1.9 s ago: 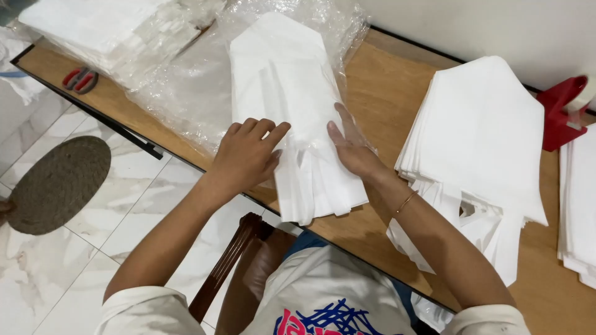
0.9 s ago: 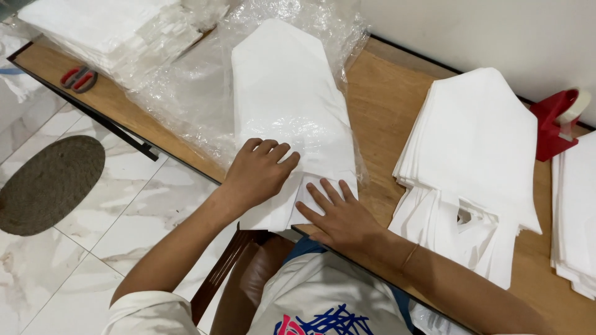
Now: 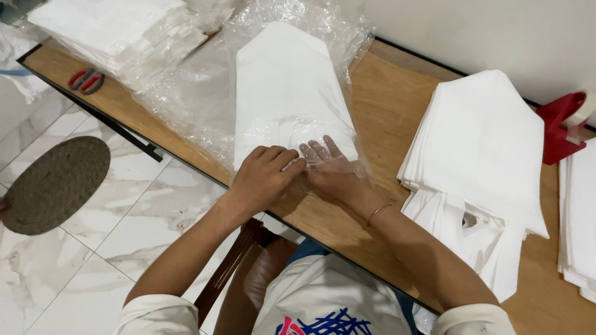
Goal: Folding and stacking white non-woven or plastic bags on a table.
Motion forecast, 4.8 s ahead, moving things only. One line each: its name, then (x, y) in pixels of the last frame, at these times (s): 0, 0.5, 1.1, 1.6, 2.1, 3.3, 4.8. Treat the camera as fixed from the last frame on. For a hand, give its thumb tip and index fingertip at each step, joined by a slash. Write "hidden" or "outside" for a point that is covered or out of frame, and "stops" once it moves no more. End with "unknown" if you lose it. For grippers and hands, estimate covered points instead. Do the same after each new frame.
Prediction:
bunch of white non-woven bags: (291, 104) (290, 94) (290, 92) (289, 88) (287, 88) (287, 96) (287, 96)
bunch of white non-woven bags: (484, 156) (484, 156) (484, 156) (484, 156) (484, 156) (485, 163) outside
clear plastic packing bag: (294, 104) (295, 106) (295, 107) (293, 103) (291, 105) (281, 110) (281, 110)
left hand: (289, 172)/(303, 161) (264, 170)/(277, 156) (224, 175)/(239, 158) (232, 169)/(241, 153) (289, 168)/(290, 168) (439, 205)/(449, 184) outside
right hand: (305, 178)/(298, 161) (298, 168)/(301, 147) (298, 161)/(299, 135) (294, 154)/(294, 130) (296, 151)/(294, 128) (508, 228)/(515, 213) outside

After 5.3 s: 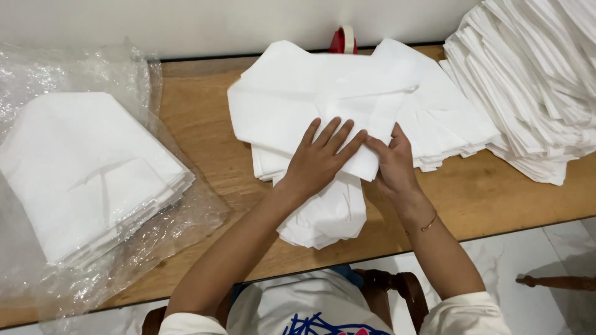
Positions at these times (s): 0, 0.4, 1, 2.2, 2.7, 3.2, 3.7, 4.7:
bunch of white non-woven bags: (321, 110) (303, 129) (304, 121) (316, 115) (331, 117) (297, 124) (279, 120) (269, 171)
left hand: (341, 149)/(365, 132) (334, 170)/(348, 157) (332, 168)/(347, 150) (326, 125)/(324, 105) (295, 115)/(288, 104) (282, 123)/(285, 121) (224, 117)/(225, 107) (134, 255)/(140, 234)
right hand: (363, 133)/(371, 120) (373, 110)/(389, 98) (374, 120)/(381, 98) (385, 130)/(395, 125) (410, 120)/(425, 114) (349, 142)/(353, 120) (353, 134)/(338, 126) (299, 184)/(294, 172)

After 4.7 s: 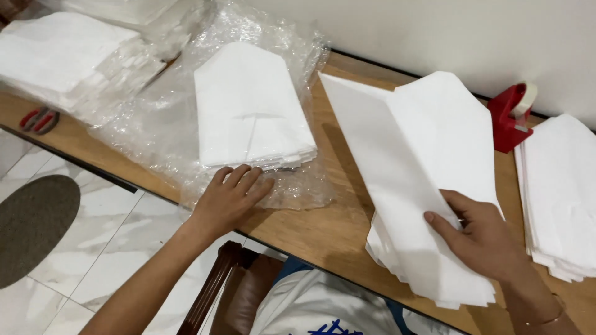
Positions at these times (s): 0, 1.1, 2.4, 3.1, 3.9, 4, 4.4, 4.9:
bunch of white non-woven bags: (402, 186) (260, 135) (251, 142) (245, 133) (242, 122) (242, 119) (242, 109) (240, 108)
left hand: (252, 193)/(269, 180) (270, 136)/(273, 138) (254, 179)/(260, 169) (254, 212)/(275, 211) (255, 202)/(252, 187) (251, 198)/(251, 184) (249, 198)/(250, 193) (212, 193)/(217, 189)
right hand: (431, 214)/(425, 199) (264, 160)/(272, 148) (281, 230)/(263, 200) (273, 219)/(272, 192) (280, 196)/(270, 177) (277, 193)/(266, 170) (266, 174)/(260, 146) (264, 166)/(258, 149)

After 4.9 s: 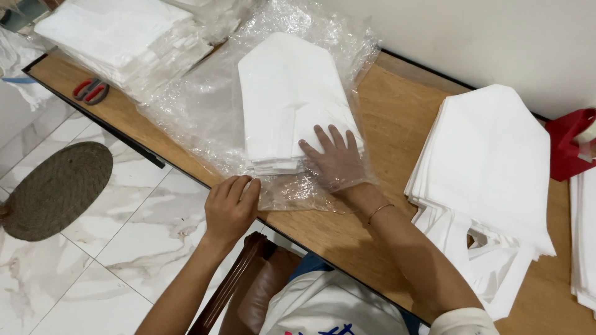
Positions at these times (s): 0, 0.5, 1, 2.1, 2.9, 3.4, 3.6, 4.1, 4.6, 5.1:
left hand: (253, 185)/(258, 181) (263, 205)/(260, 180) (232, 122)/(234, 120) (250, 55)/(242, 66) (282, 196)/(314, 172) (311, 190)/(317, 187) (293, 190)/(303, 185) (261, 200)/(263, 190) (298, 202)/(295, 186) (288, 184)/(276, 175)
right hand: (305, 163)/(299, 144) (295, 196)/(301, 184) (353, 126)/(342, 128) (343, 71)/(344, 79) (310, 232)/(304, 215) (296, 193)/(301, 159) (306, 190)/(302, 164) (298, 189)/(300, 157) (301, 188)/(292, 177) (309, 186)/(308, 177)

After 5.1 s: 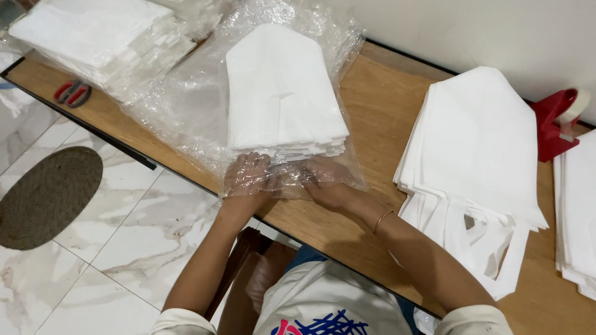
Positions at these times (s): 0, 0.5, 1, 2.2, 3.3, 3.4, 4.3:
bunch of white non-woven bags: (478, 152) (478, 152) (469, 156) (479, 151) (532, 134) (477, 140) (450, 162)
left hand: (278, 177)/(266, 168) (316, 229)/(312, 210) (455, 185)/(454, 157) (446, 176)/(458, 168) (503, 211)/(538, 205) (498, 199)/(531, 193) (463, 218)/(487, 218)
right hand: (300, 178)/(298, 169) (333, 254)/(312, 229) (532, 192)/(542, 188) (548, 226)/(569, 205) (564, 184)/(569, 179) (531, 189)/(538, 183) (542, 205)/(572, 187)

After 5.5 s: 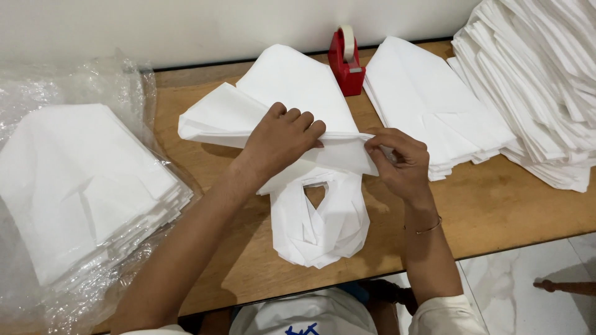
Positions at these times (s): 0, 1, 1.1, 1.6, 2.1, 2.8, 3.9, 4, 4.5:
bunch of white non-woven bags: (277, 135) (259, 151) (257, 153) (236, 200) (209, 311) (97, 217) (87, 236) (74, 219) (63, 192)
clear plastic packing bag: (93, 203) (93, 203) (93, 203) (88, 204) (103, 189) (81, 199) (89, 200) (89, 201) (85, 204)
left hand: (319, 143)/(309, 134) (262, 143)/(247, 136) (233, 136)/(217, 135) (146, 277)/(152, 251) (56, 177)/(47, 192) (79, 230)/(75, 226) (108, 266)/(110, 263) (104, 267)/(104, 263) (108, 268)/(108, 260)
right hand: (370, 145)/(366, 147) (348, 157)/(342, 156) (331, 156)/(345, 156) (293, 221)/(284, 193) (281, 327)/(251, 297) (126, 241)/(129, 226) (182, 280)/(152, 266) (172, 263)/(141, 249) (140, 229)/(116, 212)

